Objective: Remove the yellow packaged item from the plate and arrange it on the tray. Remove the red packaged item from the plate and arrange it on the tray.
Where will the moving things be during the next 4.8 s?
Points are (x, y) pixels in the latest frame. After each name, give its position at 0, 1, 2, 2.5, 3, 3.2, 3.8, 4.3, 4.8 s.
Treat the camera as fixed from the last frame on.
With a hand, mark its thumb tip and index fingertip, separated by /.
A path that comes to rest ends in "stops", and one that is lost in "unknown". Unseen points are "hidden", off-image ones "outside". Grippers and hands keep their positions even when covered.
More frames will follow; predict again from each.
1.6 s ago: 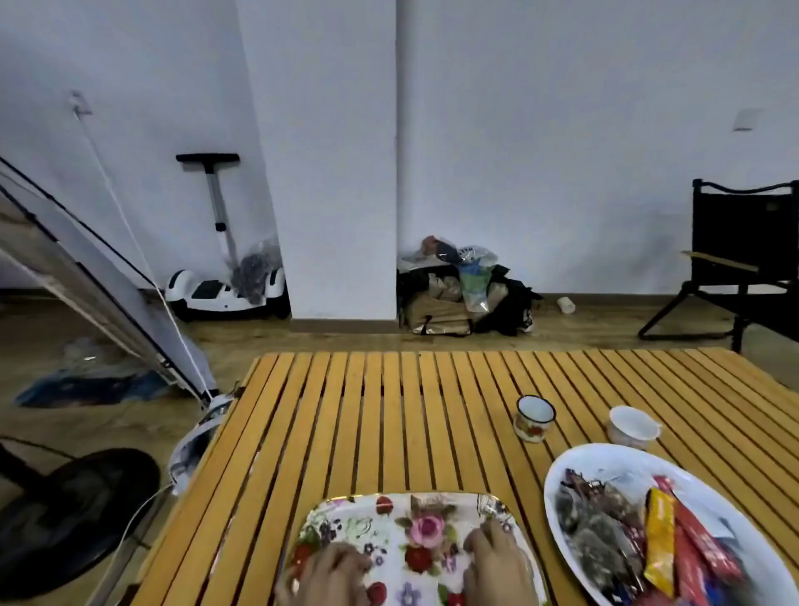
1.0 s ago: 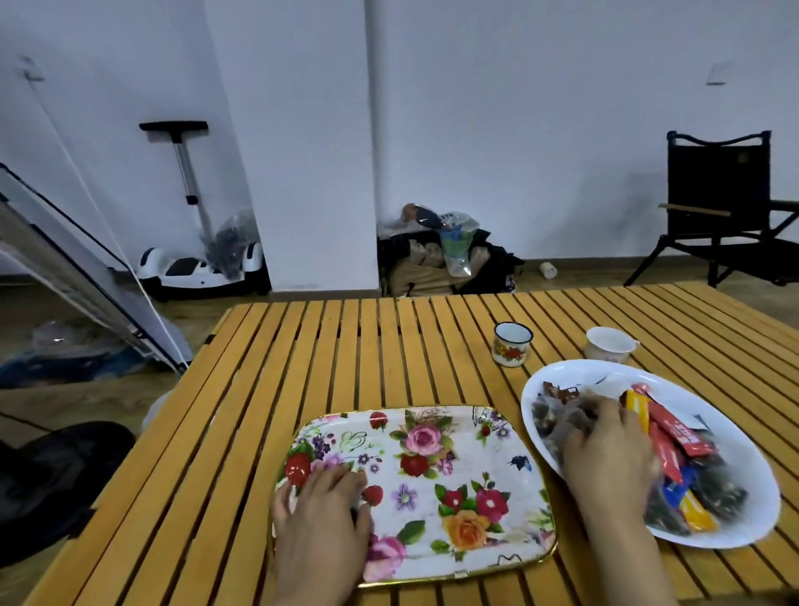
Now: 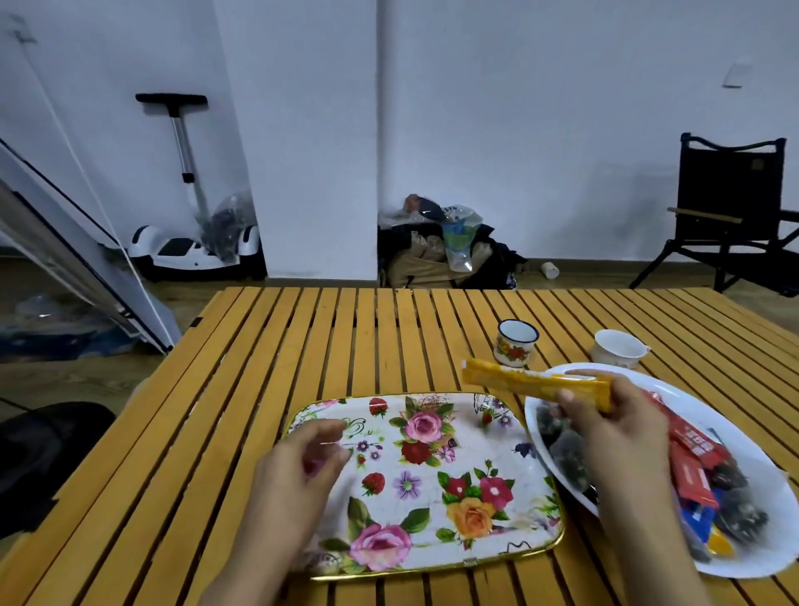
floral tray: (422, 485) (422, 485) (422, 485) (422, 485) (422, 485) (422, 485) (410, 482) (367, 480) (360, 483)
white oval plate: (662, 469) (662, 469) (662, 469) (662, 469) (662, 469) (662, 469) (662, 467) (614, 461) (609, 460)
yellow stick packet: (537, 384) (435, 519) (446, 519) (436, 525) (436, 525) (436, 525) (449, 522) (408, 518) (412, 519)
yellow stick packet: (719, 542) (719, 542) (625, 386) (496, 406) (422, 495) (429, 505) (440, 496) (397, 493) (391, 498)
dark red stick packet: hidden hidden (620, 451) (620, 451) (620, 451) (620, 451) (620, 451) (620, 451) (574, 439)
left hand: (348, 452)/(351, 422) (406, 523)/(410, 509) (415, 519)/(422, 504) (409, 476)/(415, 460) (385, 494)/(382, 488) (400, 498)/(396, 491) (415, 504)/(406, 464) (364, 501)/(362, 467) (397, 471)/(411, 463)
right hand: (563, 389)/(562, 386) (603, 427)/(597, 414) (630, 445)/(621, 404) (496, 404)/(527, 355) (460, 484)/(453, 482) (470, 489)/(457, 483) (563, 457)/(553, 443) (515, 460)/(509, 462) (573, 455)/(587, 462)

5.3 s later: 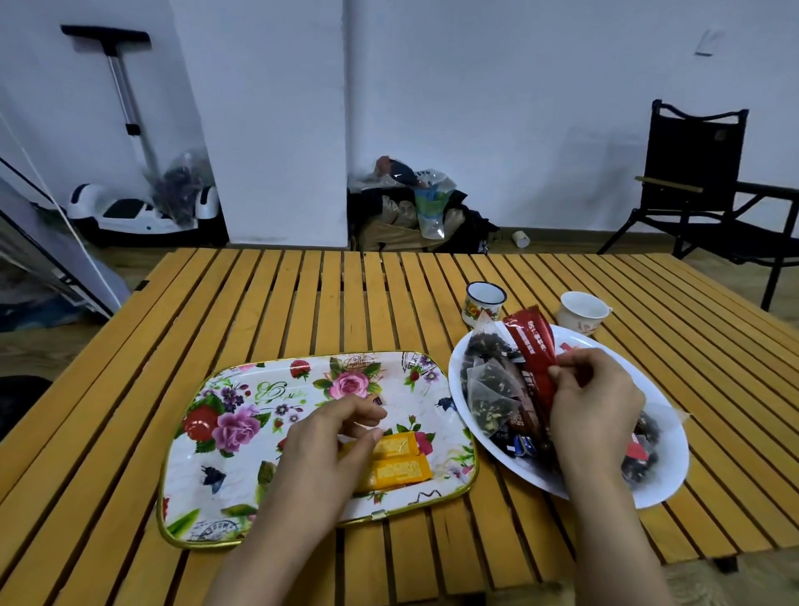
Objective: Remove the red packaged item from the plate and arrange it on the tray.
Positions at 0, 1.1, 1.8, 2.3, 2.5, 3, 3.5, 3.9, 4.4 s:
dark red stick packet: (537, 354) (347, 430) (357, 430) stops
red stick packet: (587, 453) (587, 453) (587, 453) (587, 453) (579, 438) (566, 423) (523, 401) (461, 388) (342, 404)
pair of red stick packets: (641, 399) (641, 399) (589, 379) (605, 379) (605, 380) (587, 381) (572, 377) (578, 368) (526, 292)
left hand: (378, 431)/(389, 417) (327, 436)/(336, 396) (524, 442)/(528, 428) (549, 441)/(526, 413) (560, 444)/(528, 415) (517, 412)/(517, 400) (467, 394)/(485, 392) (400, 370)/(415, 370) (293, 403)/(296, 400)
right hand: (562, 367)/(556, 359) (382, 429)/(358, 404) (598, 432)/(593, 415) (611, 412)/(624, 397) (607, 412)/(632, 388) (596, 396)/(601, 389) (573, 406)/(584, 409) (594, 402)/(588, 404) (532, 333)/(534, 329)

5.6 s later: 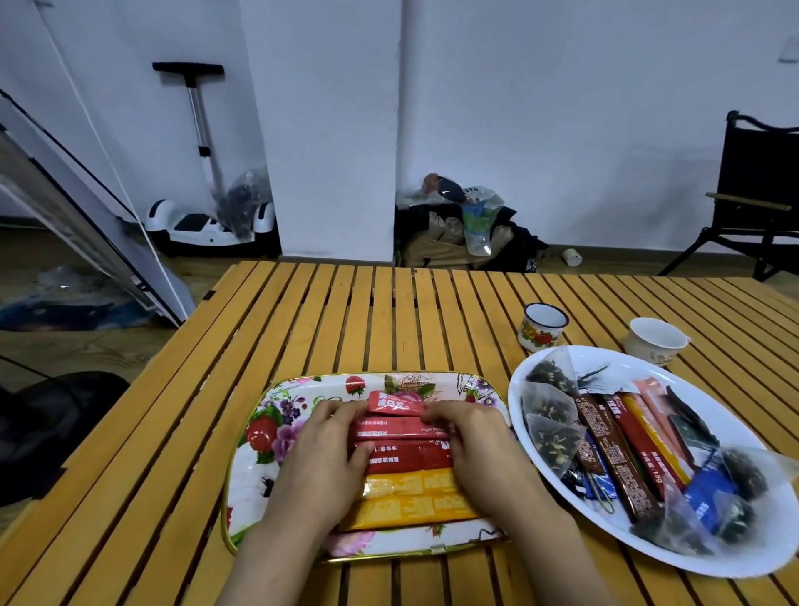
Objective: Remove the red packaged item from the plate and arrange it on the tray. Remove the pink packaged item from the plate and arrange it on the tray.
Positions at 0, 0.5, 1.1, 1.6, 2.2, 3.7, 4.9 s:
dark red stick packet: (639, 444) (639, 444) (639, 444) (638, 406) (491, 379) (406, 427) (406, 427)
pair of pink stick packets: (662, 419) (662, 419) (662, 419) (662, 419) (662, 419) (657, 398) (621, 387)
left hand: (374, 432)/(367, 386) (384, 433)/(376, 387) (468, 422)/(483, 409) (536, 447)/(552, 443) (418, 371)/(447, 392) (558, 477)/(585, 474) (536, 447)/(559, 440)
right hand: (460, 429)/(418, 410) (455, 428)/(418, 389) (659, 441)/(649, 420) (671, 438)/(660, 426) (549, 379)/(527, 375) (665, 451)/(660, 423) (630, 403)/(621, 398)

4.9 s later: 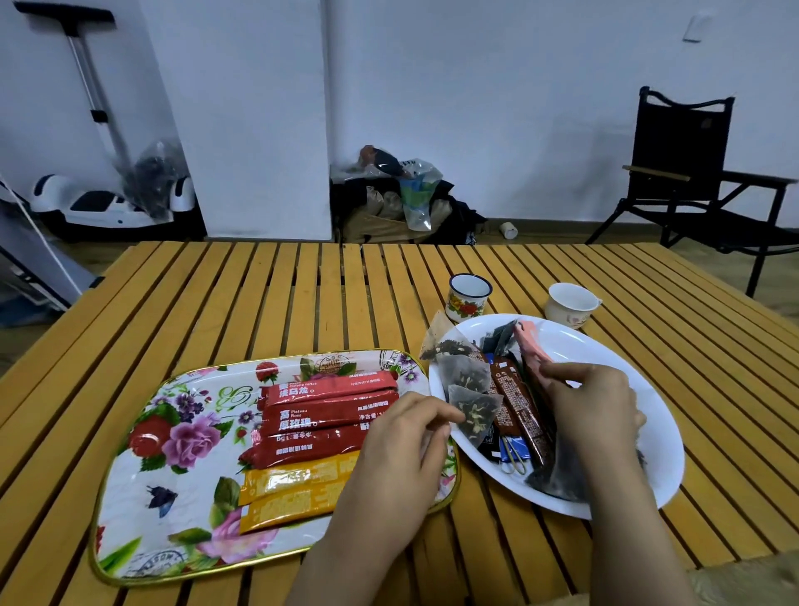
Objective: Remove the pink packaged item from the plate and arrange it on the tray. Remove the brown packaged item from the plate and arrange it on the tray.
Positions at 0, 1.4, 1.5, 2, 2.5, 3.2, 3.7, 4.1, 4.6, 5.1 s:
pair of pink stick packets: (533, 351) (323, 414) (323, 412) (325, 410) stops
brown stick packet: (521, 410) (521, 410) (521, 410) (521, 410) (521, 410) (506, 385) (546, 368) (575, 361) (557, 365) (592, 366)
brown stick packet: hidden (500, 418) (500, 418) (500, 418) (500, 418) (500, 418) (500, 418) (500, 418) (500, 418) (525, 374)
brown stick packet: hidden hidden hidden hidden hidden hidden hidden (560, 425) (560, 425) (590, 411)
left hand: (448, 419)/(471, 410) (280, 401)/(267, 417) (282, 401)/(267, 391) (300, 404)/(303, 346) (299, 404)/(302, 357) (386, 421)/(414, 422) (473, 430)/(486, 415) (514, 432)/(515, 425) (499, 407)/(513, 401) (486, 362)/(488, 341)
right hand: (542, 366)/(535, 362) (362, 402)/(350, 382) (367, 401)/(349, 381) (377, 398)/(334, 385) (363, 385)/(353, 345) (486, 393)/(523, 399) (535, 392)/(534, 392) (571, 376)/(569, 373) (533, 413)/(553, 393) (554, 402)/(577, 395)

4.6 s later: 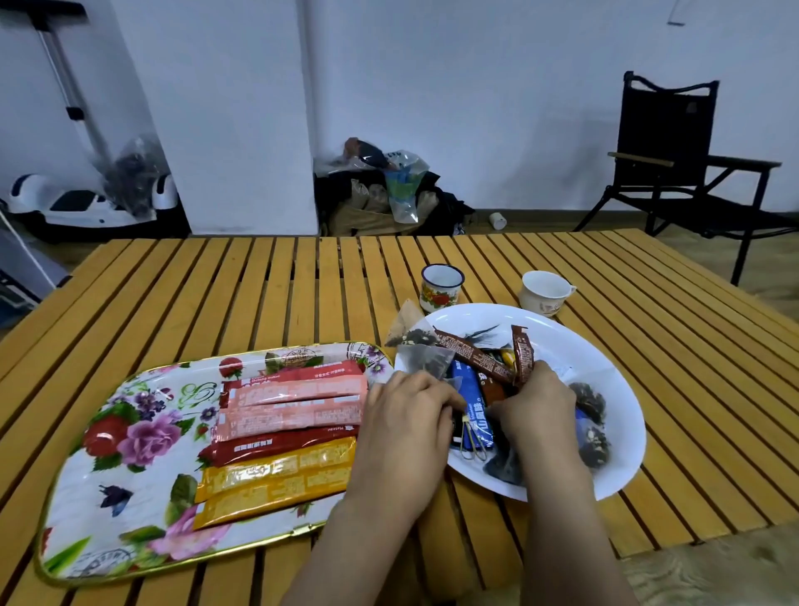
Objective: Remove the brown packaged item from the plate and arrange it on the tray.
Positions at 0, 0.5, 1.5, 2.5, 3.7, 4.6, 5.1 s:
brown stick packet: (522, 354) (554, 354) (556, 342) (434, 313) (342, 361) (319, 457) (319, 456)
brown stick packet: (474, 356) (491, 363) (448, 321) (296, 439) (301, 460) (319, 477) (321, 475)
brown stick packet: (493, 394) (516, 397) (520, 357) (365, 333) (271, 439) (304, 433) (309, 430)
left hand: (457, 396)/(473, 390) (452, 352)/(455, 331) (432, 320)/(416, 309) (261, 439)/(267, 421) (214, 447)/(203, 465) (258, 408)/(249, 360) (263, 398)/(259, 368)
right hand: (499, 402)/(519, 381) (519, 390)/(542, 383) (523, 372)/(522, 358) (420, 338)/(401, 317) (323, 382)/(297, 362) (322, 375)/(329, 341) (313, 378)/(319, 351)

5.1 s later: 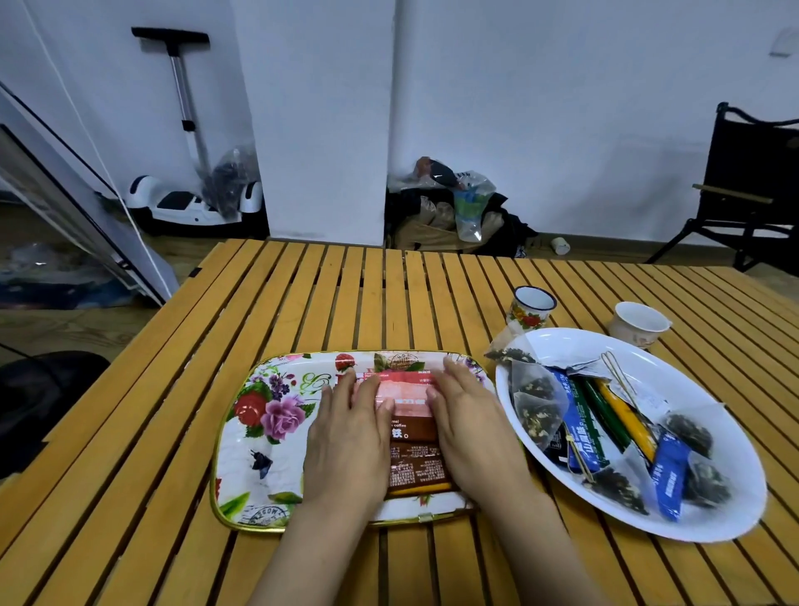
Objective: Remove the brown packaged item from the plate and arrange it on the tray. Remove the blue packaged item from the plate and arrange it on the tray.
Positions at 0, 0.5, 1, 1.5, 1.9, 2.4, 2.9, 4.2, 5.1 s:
brown stick packet: (416, 455) (391, 454) stops
brown stick packet: (417, 474) (388, 476) stops
blue stick packet: (669, 474) (672, 465) (674, 456) (676, 448) (673, 441) (677, 433) (691, 408) (660, 406) (674, 383)
left hand: (387, 393)/(375, 366) (537, 438)/(549, 436) (560, 429)/(545, 435) (614, 456)/(589, 439) (609, 441)/(570, 440) (592, 439)/(577, 429) (594, 440)/(569, 443) (588, 440)/(577, 414) (577, 406)/(579, 420)
right hand: (431, 381)/(430, 357) (577, 460)/(601, 465) (591, 449)/(619, 441) (668, 477)/(676, 457) (679, 464)/(700, 440) (693, 434)/(695, 418) (722, 398)/(713, 384) (707, 419)/(677, 399) (693, 383)/(688, 377)

